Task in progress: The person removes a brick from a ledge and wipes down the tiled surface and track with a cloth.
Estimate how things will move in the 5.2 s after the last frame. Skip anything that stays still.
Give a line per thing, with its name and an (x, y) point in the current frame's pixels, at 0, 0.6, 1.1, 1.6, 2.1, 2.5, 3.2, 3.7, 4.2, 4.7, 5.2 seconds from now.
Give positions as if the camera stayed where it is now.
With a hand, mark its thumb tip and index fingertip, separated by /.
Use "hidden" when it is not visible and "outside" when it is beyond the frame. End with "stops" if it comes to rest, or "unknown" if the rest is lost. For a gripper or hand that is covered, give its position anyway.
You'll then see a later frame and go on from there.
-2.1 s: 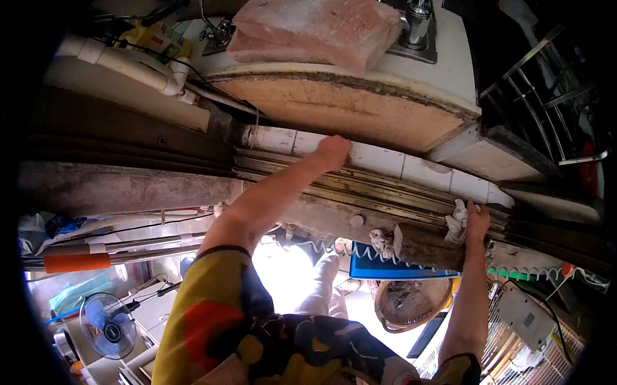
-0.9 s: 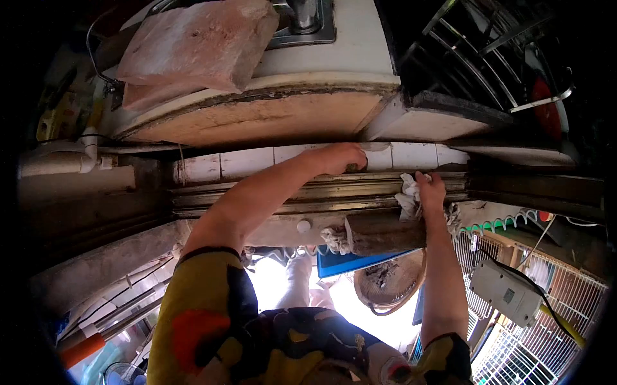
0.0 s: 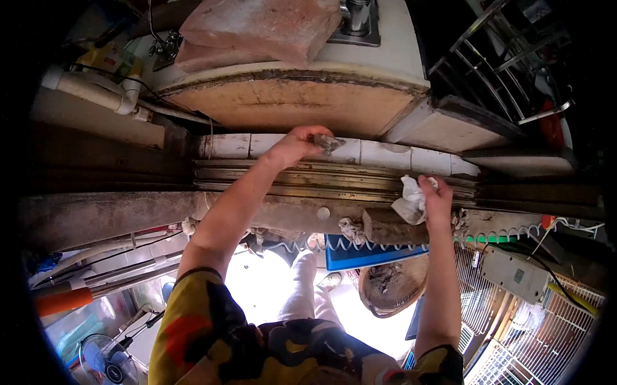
dirty gray wiping cloth: (328, 143) (348, 159) (321, 155) (386, 243) (414, 320) (367, 297) (219, 164) (362, 175) (237, 197) (199, 202) (286, 202)
crumpled white cloth: (412, 200) (427, 271) (417, 308) (384, 304) (414, 332) (378, 320) (386, 323) (384, 328) (384, 328) (385, 329) (392, 341)
left hand: (322, 153)/(333, 138) (340, 160)/(355, 163) (309, 152)/(324, 152) (384, 250)/(390, 230) (411, 321)/(418, 309) (364, 300)/(373, 291) (230, 178)/(229, 169) (363, 195)/(369, 185) (234, 204)/(231, 193) (204, 206)/(200, 200) (285, 214)/(288, 201)
right hand: (422, 179)/(421, 178) (447, 248)/(443, 244) (433, 288)/(430, 283) (395, 286)/(396, 268) (413, 324)/(414, 320) (372, 315)/(379, 302) (398, 316)/(401, 307) (396, 319)/(398, 312) (396, 316)/(399, 307) (396, 319)/(399, 311) (403, 329)/(406, 322)

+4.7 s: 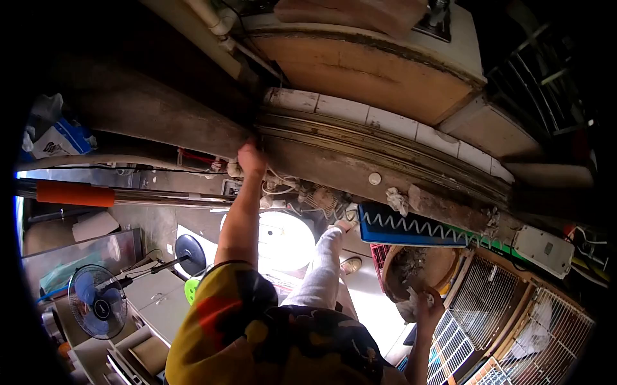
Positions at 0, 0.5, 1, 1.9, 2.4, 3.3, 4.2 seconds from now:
dirty gray wiping cloth: (255, 142) (347, 156) (361, 136) (449, 169) hidden hidden (426, 270)
crumpled white cloth: (411, 305) (413, 321) (412, 327) (420, 308) (419, 304) (417, 309) (420, 318)
left hand: (259, 148)/(257, 142) (343, 167)/(349, 155) (353, 147)/(361, 138) (436, 171)/(448, 172) (466, 175)/(469, 173) (460, 263)/(472, 255) (424, 268)/(422, 258)
right hand: (424, 295)/(427, 289) (427, 309)/(430, 303) (425, 320)/(428, 314) (431, 299)/(435, 295) (431, 296)/(433, 292) (433, 300)/(436, 292) (434, 308)/(435, 307)

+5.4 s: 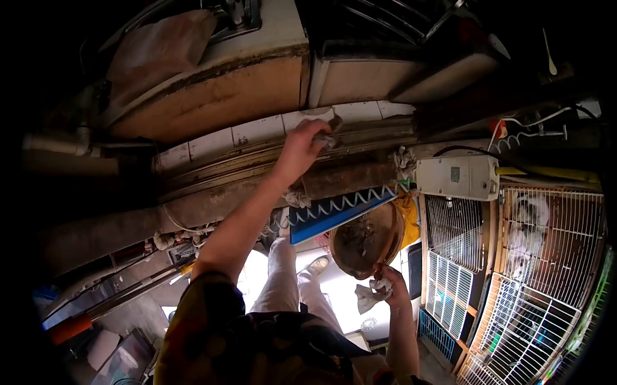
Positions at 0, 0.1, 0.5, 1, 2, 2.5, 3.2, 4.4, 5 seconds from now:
dirty gray wiping cloth: (330, 132) (346, 126) (351, 134) hidden hidden (356, 185) (362, 231) (408, 197) (269, 160)
crumpled white cloth: (371, 294) (371, 294) (371, 291) (368, 289) (363, 293) (365, 307) (373, 303) (391, 296) (366, 278)
left hand: (324, 142)/(327, 129) (336, 135)/(345, 126) (336, 139)/(347, 140) (337, 141)/(345, 138) (333, 160)/(336, 157) (354, 200)/(356, 187) (366, 253)/(375, 239) (408, 182)/(404, 169) (252, 139)/(265, 133)
right hand: (386, 270)/(378, 267) (387, 268)/(378, 266) (388, 268)/(379, 266) (384, 265)/(377, 264) (381, 271)/(375, 269) (382, 285)/(375, 281) (390, 283)/(383, 280) (410, 280)/(405, 275) (384, 254)/(377, 250)

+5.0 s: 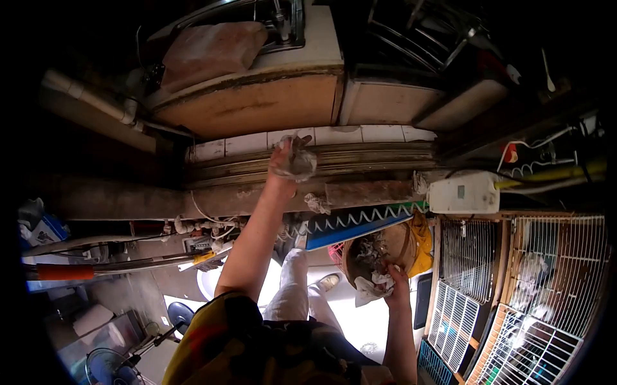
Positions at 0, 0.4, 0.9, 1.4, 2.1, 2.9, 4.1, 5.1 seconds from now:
dirty gray wiping cloth: (300, 160) (217, 155) (235, 176) (246, 137) (222, 143) (230, 147) (259, 147) (257, 145)
crumpled white cloth: (373, 287) (372, 274) (377, 280) (380, 277) (368, 259) (385, 254) (413, 270) (411, 274)
left hand: (288, 139)/(299, 137) (215, 149)/(211, 146) (231, 174)/(232, 169) (239, 133)/(235, 124) (219, 143)/(220, 136) (223, 145)/(225, 142) (250, 148)/(255, 146) (253, 145)/(255, 141)
right hand: (393, 265)/(387, 261) (392, 250)/(385, 246) (394, 260)/(389, 254) (397, 256)/(393, 253) (385, 236)/(382, 233) (403, 230)/(398, 228) (426, 251)/(427, 255) (419, 260)/(418, 260)

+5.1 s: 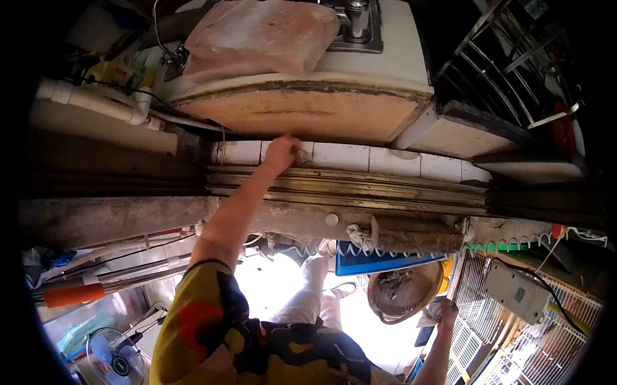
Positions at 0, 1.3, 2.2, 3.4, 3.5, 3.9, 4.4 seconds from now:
dirty gray wiping cloth: (300, 155) (354, 165) (420, 169) hidden hidden (454, 176) (466, 172)
crumpled white cloth: (432, 313) (428, 313) (485, 236) (480, 204) stops
left hand: (295, 155)/(299, 150) (349, 165)/(357, 161) (414, 168)/(421, 166) (485, 183)/(488, 179) (485, 185)/(488, 183) (442, 177)/(447, 178) (456, 175)/(465, 170)
right hand: (444, 302)/(442, 301) (439, 299)/(441, 299) (484, 234)/(490, 224) (478, 205)/(484, 196) stops

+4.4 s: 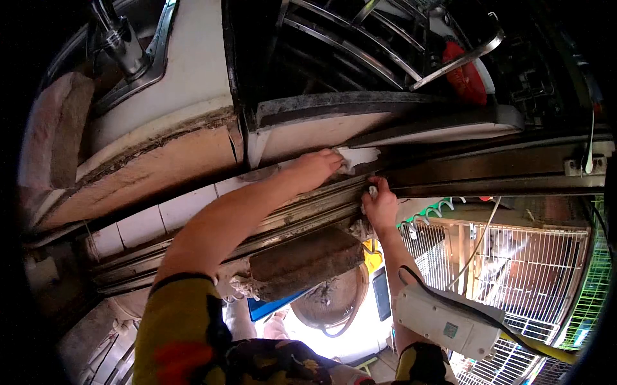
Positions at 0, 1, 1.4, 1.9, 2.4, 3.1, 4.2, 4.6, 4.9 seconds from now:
dirty gray wiping cloth: (342, 164) (348, 171) (365, 166) (302, 173) (335, 161) (337, 159) hidden hidden hidden
crumpled white cloth: (371, 193) (371, 193) (372, 193) (371, 192) (385, 182) (438, 179) (441, 174) stops
dark-edged board with rounded corner: (442, 129) (442, 129) (442, 129) (442, 129) (442, 129) (435, 146) (449, 148) stops
left hand: (330, 172)/(340, 162) (330, 178)/(340, 174) (352, 172)/(359, 170) (283, 185)/(294, 179) (314, 170)/(318, 168) (316, 170)/(320, 165) (361, 155)/(368, 151) (333, 165)/(339, 162) (361, 155)/(363, 152)
right hand: (367, 193)/(374, 180) (367, 193)/(374, 178) (367, 193)/(373, 178) (365, 194)/(373, 178) (379, 176)/(390, 157) (450, 153)/(450, 130) (448, 158)/(452, 136) stops

